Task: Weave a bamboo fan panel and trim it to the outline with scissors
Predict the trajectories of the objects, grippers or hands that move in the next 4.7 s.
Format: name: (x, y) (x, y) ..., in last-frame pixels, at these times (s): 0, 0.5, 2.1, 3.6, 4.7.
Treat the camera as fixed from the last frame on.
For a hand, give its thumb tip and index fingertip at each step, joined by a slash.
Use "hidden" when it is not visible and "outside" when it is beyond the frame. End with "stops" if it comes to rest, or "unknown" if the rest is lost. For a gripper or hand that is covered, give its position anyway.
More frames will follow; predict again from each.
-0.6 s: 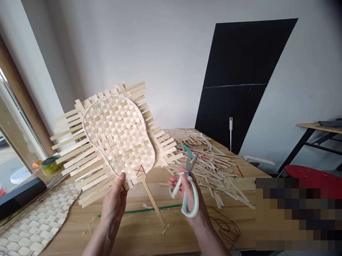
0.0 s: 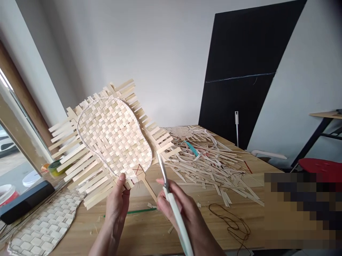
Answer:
woven bamboo fan with handle and untrimmed strips: (114, 139) (110, 138) (109, 131) (119, 137) (112, 141)
scissors with pale mint handles: (170, 199) (168, 194) (179, 194) (161, 187) (167, 172)
left hand: (122, 174)/(119, 167) (121, 176)/(117, 168) (118, 173)/(118, 172) (125, 174)/(123, 170) (124, 183)/(123, 177)
right hand: (159, 193)/(155, 184) (158, 192)/(156, 189) (163, 188)/(162, 177) (149, 186)/(153, 178) (153, 168)/(163, 159)

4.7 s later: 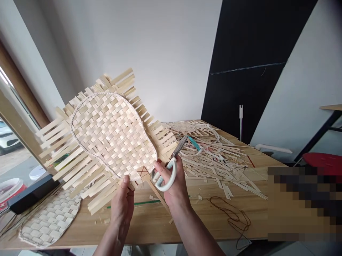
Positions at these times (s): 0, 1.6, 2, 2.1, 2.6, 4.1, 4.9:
woven bamboo fan with handle and untrimmed strips: (114, 136) (108, 137) (116, 140) (116, 141) (125, 146) (132, 150) (134, 151)
scissors with pale mint handles: (169, 166) (159, 192) (161, 183) (160, 184) (163, 185) (171, 188) (171, 184)
left hand: (127, 177)/(125, 171) (120, 174)/(116, 167) (124, 179)/(122, 174) (125, 180)/(123, 175) (130, 180)/(126, 171) (134, 182)/(132, 179) (134, 183)/(133, 177)
right hand: (155, 162)/(165, 153) (152, 187)/(148, 186) (151, 178)/(150, 177) (150, 179)/(151, 178) (154, 178)/(153, 177) (161, 183)/(165, 190) (159, 176)/(159, 179)

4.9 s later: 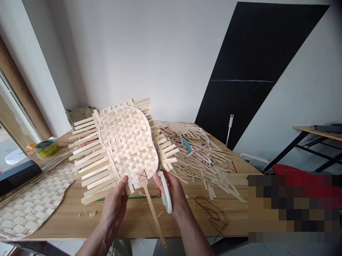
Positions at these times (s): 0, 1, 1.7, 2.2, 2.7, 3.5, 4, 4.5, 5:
woven bamboo fan with handle and untrimmed strips: (128, 145) (123, 145) (118, 142) (126, 146) (122, 146) (107, 141) (118, 144) (125, 145) (115, 142)
scissors with pale mint handles: (163, 182) (164, 190) (154, 209) (148, 209) (143, 210) (169, 199) (188, 164) (171, 163) (184, 182)
left hand: (126, 178)/(124, 171) (119, 177)/(120, 174) (116, 175)/(115, 170) (120, 176)/(120, 173) (117, 179)/(116, 176) (110, 176)/(106, 167) (116, 181)/(115, 172) (120, 184)/(121, 176) (113, 178)/(113, 174)
right hand: (153, 173)/(152, 176) (157, 186)/(155, 191) (146, 203)/(145, 193) (148, 204)/(140, 191) (147, 204)/(137, 191) (157, 192)/(157, 182) (167, 164)/(176, 155) (155, 164)/(166, 153) (167, 176)/(167, 163)

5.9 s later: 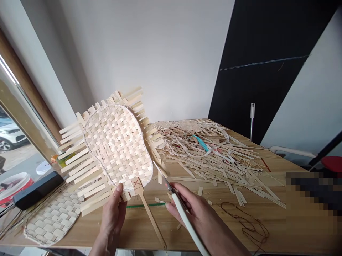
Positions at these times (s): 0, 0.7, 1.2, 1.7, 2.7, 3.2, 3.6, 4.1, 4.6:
woven bamboo fan with handle and untrimmed strips: (119, 147) (118, 148) (121, 149) (123, 150) (132, 157) (134, 158) stops
scissors with pale mint handles: (177, 201) (180, 201) (175, 195) (177, 195) (175, 193) (176, 194) (176, 193) (174, 192) (173, 192)
left hand: (120, 185)/(118, 181) (120, 185)/(117, 179) (121, 187)/(121, 182) (123, 189)/(122, 183) (129, 193)/(128, 192) (131, 195)/(131, 194) stops
right hand: (167, 200)/(166, 195) (172, 200)/(166, 199) (164, 196)/(169, 204) (168, 194)/(165, 189) (164, 189)/(169, 198) (166, 190)/(169, 194) (162, 190)/(171, 194) (161, 188)/(169, 193) (161, 184)/(166, 190)

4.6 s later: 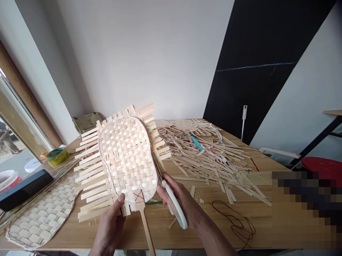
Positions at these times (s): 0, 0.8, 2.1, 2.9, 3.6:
woven bamboo fan with handle and untrimmed strips: (128, 159) (129, 161) (132, 164) (124, 157) (120, 156)
scissors with pale mint handles: (167, 192) (164, 191) (165, 196) (204, 207) (171, 187)
left hand: (124, 196)/(124, 191) (123, 196)/(124, 192) (126, 198)/(129, 196) (120, 194)/(119, 184) (121, 197)/(119, 187)
right hand: (155, 184)/(160, 190) (150, 183)/(156, 187) (151, 182)/(150, 188) (180, 202)/(187, 189) (154, 180)/(162, 172)

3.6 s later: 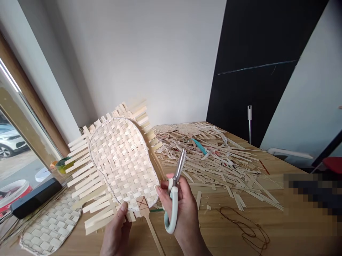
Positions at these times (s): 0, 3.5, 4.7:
woven bamboo fan with handle and untrimmed strips: (125, 163) (144, 190) (133, 200)
scissors with pale mint handles: (174, 192) (188, 192) (189, 215)
left hand: (126, 203)/(124, 194) (121, 158)/(122, 154) (108, 173)/(109, 169)
right hand: (157, 185)/(164, 177) (174, 192)/(179, 183) (174, 213)/(175, 200)

